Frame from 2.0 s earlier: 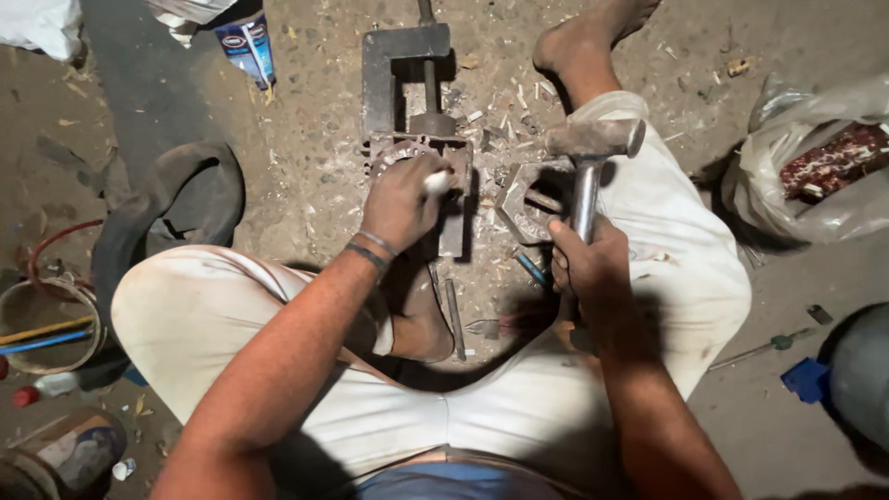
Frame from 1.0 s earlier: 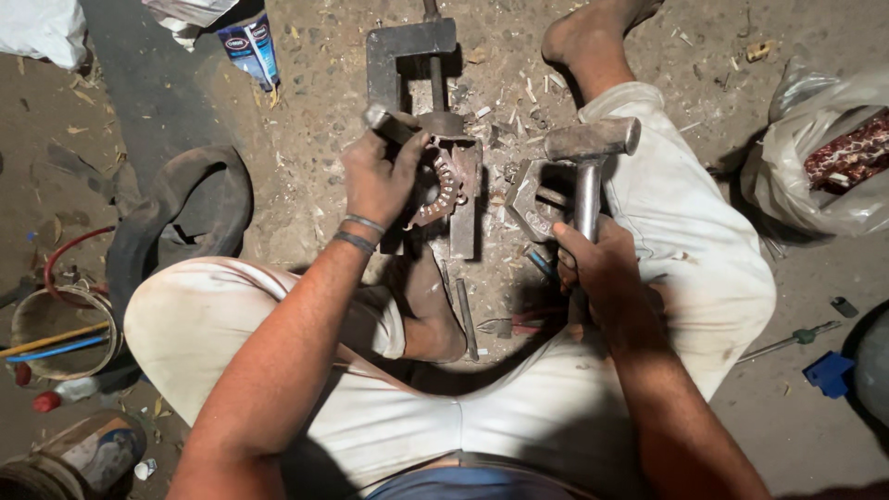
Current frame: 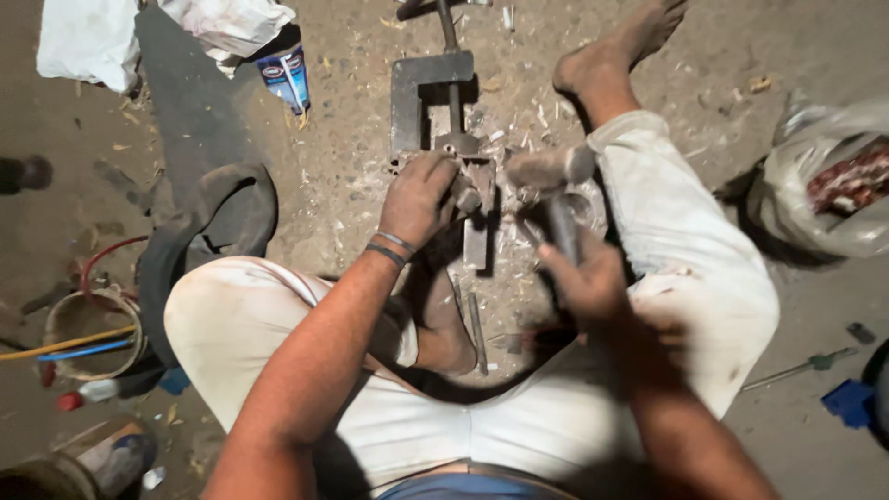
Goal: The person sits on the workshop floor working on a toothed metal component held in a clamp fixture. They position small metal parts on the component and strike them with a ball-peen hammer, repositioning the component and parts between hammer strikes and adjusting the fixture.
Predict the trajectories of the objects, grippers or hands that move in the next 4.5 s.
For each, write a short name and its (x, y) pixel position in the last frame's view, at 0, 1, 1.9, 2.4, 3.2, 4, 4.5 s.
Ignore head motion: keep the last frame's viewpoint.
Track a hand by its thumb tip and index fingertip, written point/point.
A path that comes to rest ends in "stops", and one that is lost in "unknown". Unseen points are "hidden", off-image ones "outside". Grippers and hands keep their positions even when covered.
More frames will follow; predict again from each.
metal-handled hammer: (560, 211) (589, 180) (599, 200) (586, 185) (591, 181) (828, 136) (580, 184)
thick flat steel chisel: (463, 201) (432, 143) (448, 153) (408, 170) (378, 117) (427, 132) (437, 173)
left hand: (448, 192)/(452, 163) (440, 164)/(434, 147) (442, 173)/(439, 146) (435, 144)/(422, 148) (402, 107)/(398, 111) (450, 150)/(434, 134) (435, 179)/(441, 162)
right hand: (546, 254)/(549, 235) (565, 225)/(573, 220) (571, 243)/(577, 249) (562, 232)/(570, 236) (564, 221)/(573, 237) (693, 148)/(669, 147) (556, 230)/(562, 212)

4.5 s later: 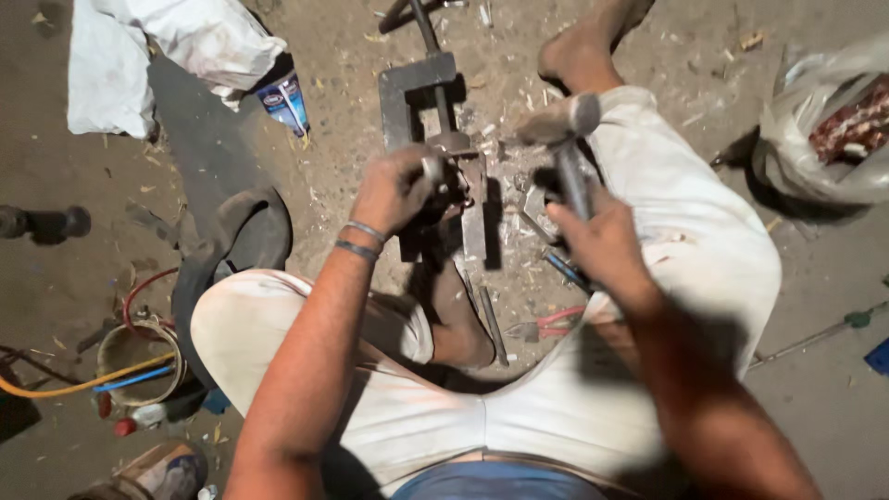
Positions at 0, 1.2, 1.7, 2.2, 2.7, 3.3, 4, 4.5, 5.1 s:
metal-handled hammer: (569, 164) (617, 149) (609, 128) (610, 138) (596, 151) (556, 149) (535, 151) (505, 141) (467, 166)
thick flat steel chisel: (431, 171) hidden (500, 304) stops
thin steel punch: hidden hidden hidden hidden (477, 225) (390, 137) (412, 139) (427, 145) (416, 135)
left hand: (430, 178)/(434, 160) (480, 255)/(468, 266) (485, 246)/(478, 252) (504, 253)/(495, 248) (480, 238)/(483, 228) (405, 140)/(407, 133) (422, 147)/(418, 139) (433, 155)/(425, 145) (430, 160)/(427, 142)
right hand: (551, 211)/(556, 194) (594, 181)/(586, 169) (580, 160)/(598, 171) (585, 157)/(583, 159) (571, 175)/(579, 183) (539, 186)/(548, 198) (520, 202)/(535, 203) (498, 193)/(515, 190) (474, 205)/(499, 199)

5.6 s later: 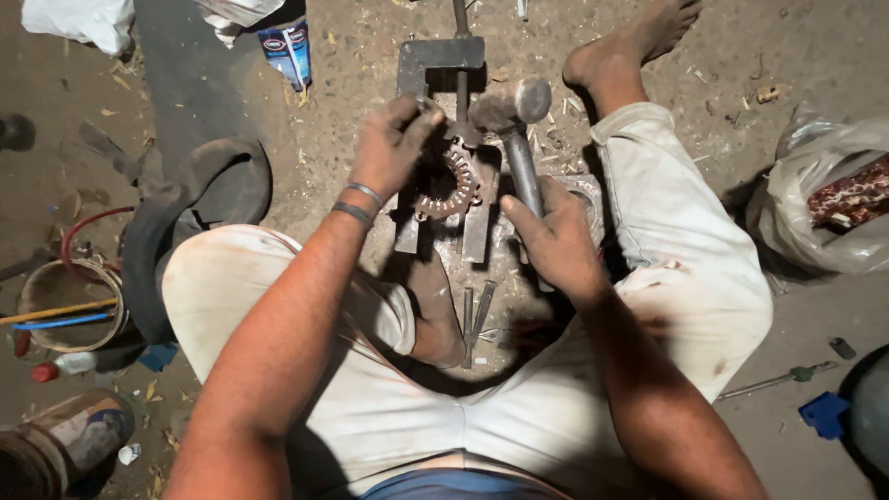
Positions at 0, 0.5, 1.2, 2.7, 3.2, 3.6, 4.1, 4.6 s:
metal-handled hammer: (520, 156) (531, 148) (487, 173) (536, 151) (535, 172) (488, 196) (534, 158) (542, 152)
thin steel punch: (426, 108) (441, 127) hidden (434, 135) (444, 151) (445, 148) (447, 143) (432, 121)
left hand: (439, 121)/(433, 117) (448, 135)/(441, 125) (438, 153)/(438, 136) (443, 141)/(441, 127) (444, 159)/(446, 142) (440, 161)/(443, 141) (449, 156)/(448, 140) (438, 124)/(424, 125)
right hand: (506, 202)/(516, 203) (515, 199)/(525, 205) (489, 215)/(509, 213) (518, 198)/(530, 206) (519, 212)/(538, 214) (491, 230)/(511, 217) (518, 204)/(530, 209) (524, 199)/(529, 199)

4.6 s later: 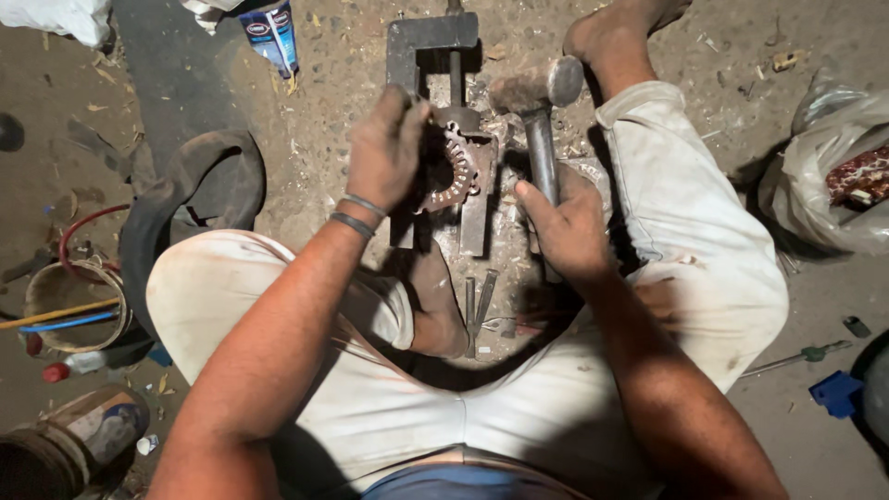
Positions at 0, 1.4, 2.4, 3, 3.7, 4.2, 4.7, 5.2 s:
metal-handled hammer: (540, 139) (505, 172) (533, 147) (554, 135) (543, 162) (521, 162) (511, 154) (522, 150)
thin steel punch: (422, 108) (446, 137) (398, 97) (437, 122) (450, 141) stops
left hand: (429, 112)/(415, 112) (441, 148)/(441, 128) (416, 103)/(401, 112) (446, 132)/(438, 119) (449, 148)/(449, 129) (452, 145)/(449, 129) (455, 145)/(450, 128) (450, 138)/(443, 126)
right hand: (522, 189)/(527, 189) (504, 212)/(524, 207) (518, 192)/(526, 196) (532, 182)/(537, 193) (532, 201)/(546, 195) (512, 204)/(530, 198) (507, 200)/(526, 195) (513, 194)/(533, 198)

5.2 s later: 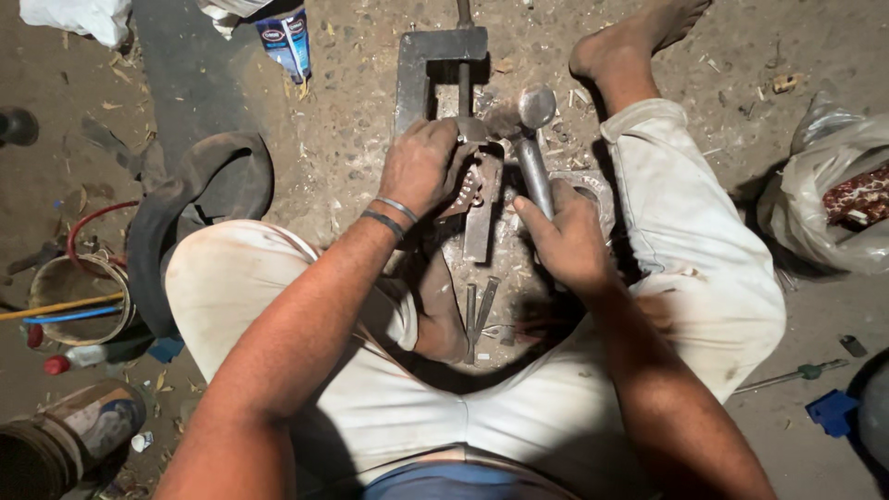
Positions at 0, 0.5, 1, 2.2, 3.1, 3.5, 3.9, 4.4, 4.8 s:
metal-handled hammer: (529, 158) (537, 157) (546, 153) (511, 160) (548, 153) (552, 148) (509, 180) (528, 170) (558, 153)
thin steel punch: (460, 142) (442, 122) (464, 136) hidden (457, 130) (462, 141) (465, 144) (469, 148) (436, 112)
left hand: (459, 145)/(453, 134) (461, 130)/(440, 118) (472, 144)/(468, 130) (469, 150)/(465, 135) (468, 144)/(456, 131) (472, 153)/(466, 136) (469, 162)/(471, 142) (471, 160)/(464, 147) (449, 116)/(429, 123)
right hand: (520, 201)/(539, 205) (525, 203)/(541, 211) (533, 199)/(546, 208) (516, 205)/(531, 199) (532, 197)/(537, 209) (536, 198)/(544, 209) (514, 221)/(533, 216) (521, 216)/(531, 216) (540, 199)/(542, 209)

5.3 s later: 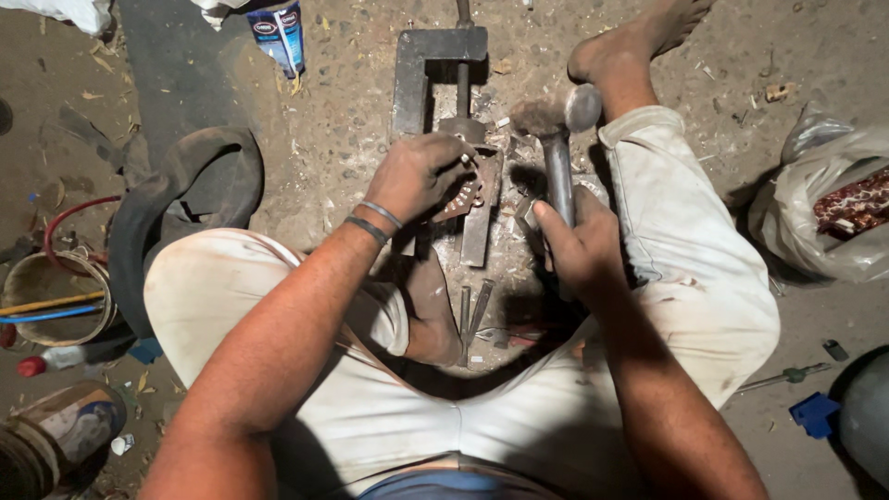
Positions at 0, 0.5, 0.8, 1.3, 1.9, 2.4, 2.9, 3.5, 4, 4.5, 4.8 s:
metal-handled hammer: (556, 161) (525, 197) (511, 184) (560, 163) (567, 160) (569, 165) (583, 182) (534, 204) (540, 199) (547, 174) (556, 171)
thin steel punch: (464, 158) (467, 157) (465, 153) (462, 146) (433, 115) (475, 158) (472, 162) (473, 160) (476, 162) (473, 157) (450, 128)
left hand: (463, 170)/(465, 151) (461, 167)/(463, 146) (465, 160)/(466, 141) (471, 153)/(462, 140) (449, 124)/(435, 125) (477, 168)/(478, 150) (474, 174)/(473, 156) (471, 170)/(468, 154) (470, 174)/(471, 153) (475, 171)/(467, 148) (462, 130)/(447, 126)
right hand: (541, 210)/(548, 220) (522, 234)/(538, 226) (511, 227)/(533, 227) (541, 205)/(544, 215) (547, 205)/(554, 221) (552, 212)/(559, 218) (558, 221)/(575, 214) (526, 236)/(547, 230) (528, 231)/(542, 221) (538, 218)/(544, 224) (541, 216)/(543, 221)

